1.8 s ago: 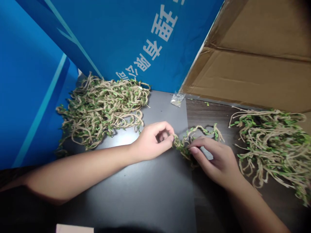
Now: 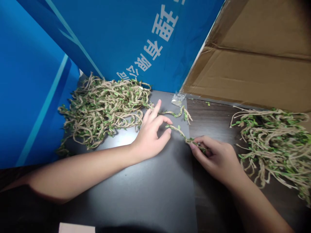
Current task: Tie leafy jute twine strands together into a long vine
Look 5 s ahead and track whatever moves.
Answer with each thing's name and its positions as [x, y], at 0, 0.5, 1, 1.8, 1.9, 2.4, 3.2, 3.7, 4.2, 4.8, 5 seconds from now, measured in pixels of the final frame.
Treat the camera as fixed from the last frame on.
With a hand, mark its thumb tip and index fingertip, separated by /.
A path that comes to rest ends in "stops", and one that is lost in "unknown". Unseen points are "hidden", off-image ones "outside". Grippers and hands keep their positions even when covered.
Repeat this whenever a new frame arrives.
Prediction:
leafy jute twine strand: [174, 128] [173, 131] [174, 133] [183, 145] [183, 145] [181, 147] stops
left hand: [168, 130]/[169, 126] [167, 129]/[169, 122] [167, 129]/[169, 124] [184, 152]/[181, 149] [184, 151]/[182, 150] [182, 148]/[180, 148] [182, 150]/[179, 149] [179, 149]/[177, 152] stops
right hand: [192, 146]/[193, 146] [192, 145]/[190, 147] [194, 144]/[190, 144] [189, 147]/[186, 156] [189, 146]/[186, 156] [186, 153]/[183, 148] [186, 154]/[186, 154] [185, 153]/[184, 151] [187, 152]/[186, 152] [184, 151]/[183, 149] [184, 151]/[185, 153]

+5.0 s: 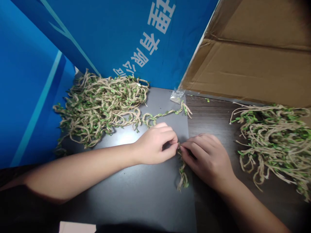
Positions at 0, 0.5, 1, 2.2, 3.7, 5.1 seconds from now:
leafy jute twine strand: [179, 146] [179, 145] [178, 146] [177, 144] [179, 141] [177, 133]
left hand: [177, 144]/[173, 148] [176, 143]/[173, 146] [176, 144]/[173, 147] [174, 141]/[172, 145] [174, 140]/[171, 144] [175, 138]/[176, 139]
right hand: [183, 148]/[183, 150] [187, 147]/[188, 148] [182, 148]/[181, 147] [182, 148]/[180, 144] [189, 146]/[188, 148] [188, 147]/[177, 138]

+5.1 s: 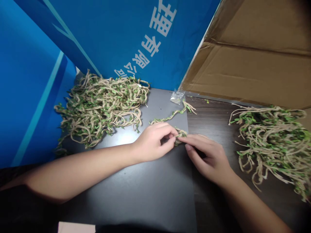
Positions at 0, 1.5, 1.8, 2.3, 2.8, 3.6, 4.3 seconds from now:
leafy jute twine strand: [178, 133] [179, 125] [178, 123] [176, 130] [177, 135] [174, 130] [175, 132]
left hand: [175, 139]/[176, 139] [166, 126]/[172, 127] [165, 126]/[174, 128] [167, 128]/[171, 125] [177, 140]/[175, 139] [172, 135]/[172, 137] [174, 138]/[172, 140]
right hand: [188, 148]/[177, 138] [205, 135]/[203, 128] [205, 135]/[202, 128] [200, 138]/[197, 126] [181, 145]/[175, 129] [178, 141]/[176, 140] [178, 140]/[179, 139]

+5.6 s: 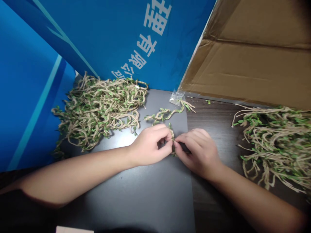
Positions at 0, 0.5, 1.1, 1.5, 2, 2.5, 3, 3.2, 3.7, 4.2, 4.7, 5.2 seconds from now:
leafy jute twine strand: [173, 138] [173, 140] [173, 147] [174, 145] [175, 148] [174, 140] [175, 144] [174, 141] [176, 145] [174, 140] [177, 136] [174, 137]
left hand: [171, 143]/[169, 146] [170, 142]/[169, 144] [171, 146]/[173, 146] [171, 139]/[170, 144] [173, 142]/[170, 147] [172, 134]/[168, 140] [175, 139]/[169, 146] [174, 135]/[170, 141] [177, 145]/[169, 152] [174, 134]/[171, 143] [176, 148]/[173, 141] [177, 148]/[174, 143]
right hand: [176, 143]/[177, 145] [178, 145]/[179, 147] [176, 149]/[176, 151] [178, 148]/[179, 150] [179, 147]/[179, 149] [180, 145]/[181, 148] [179, 147]/[180, 150] [179, 147]/[180, 149] [179, 149]/[180, 151] [179, 147]/[179, 150] [183, 143]/[183, 145] [177, 147]/[175, 146]

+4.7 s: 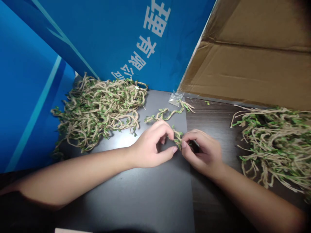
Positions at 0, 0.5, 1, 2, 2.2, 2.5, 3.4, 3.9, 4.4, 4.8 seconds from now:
leafy jute twine strand: [177, 137] [173, 137] [175, 137] [177, 135] [177, 135] [178, 135] [176, 136] [175, 131] [172, 119] [170, 123]
left hand: [176, 149]/[172, 141] [177, 148]/[174, 143] [173, 148]/[174, 146] [173, 143]/[171, 141] [172, 143]/[172, 139] [175, 144]/[176, 141] [165, 137]/[164, 140] [164, 129]/[168, 136] [162, 123]/[166, 120] [158, 124]/[164, 129]
right hand: [182, 143]/[182, 146] [176, 148]/[175, 147] [175, 145]/[178, 146] [178, 142]/[180, 146] [178, 143]/[180, 145] [180, 144]/[180, 146] [189, 134]/[191, 139] [197, 129]/[193, 138] [190, 133]/[180, 124] [179, 148]/[172, 130]

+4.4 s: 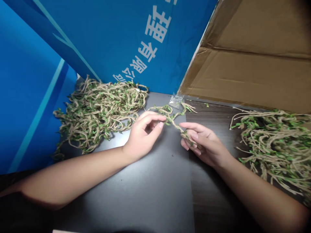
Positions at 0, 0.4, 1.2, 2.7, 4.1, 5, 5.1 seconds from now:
leafy jute twine strand: [172, 121] [170, 125] [165, 129] [165, 125] [171, 128] stops
left hand: [162, 125]/[167, 122] [158, 126]/[165, 130] [162, 132]/[162, 122] [176, 151]/[178, 146] [169, 145]/[168, 150] stops
right hand: [189, 135]/[179, 126] [179, 150]/[172, 131] [176, 145]/[168, 136] [176, 143]/[179, 145] [175, 148]/[175, 149] [176, 146]/[176, 147] [176, 146]/[177, 148]

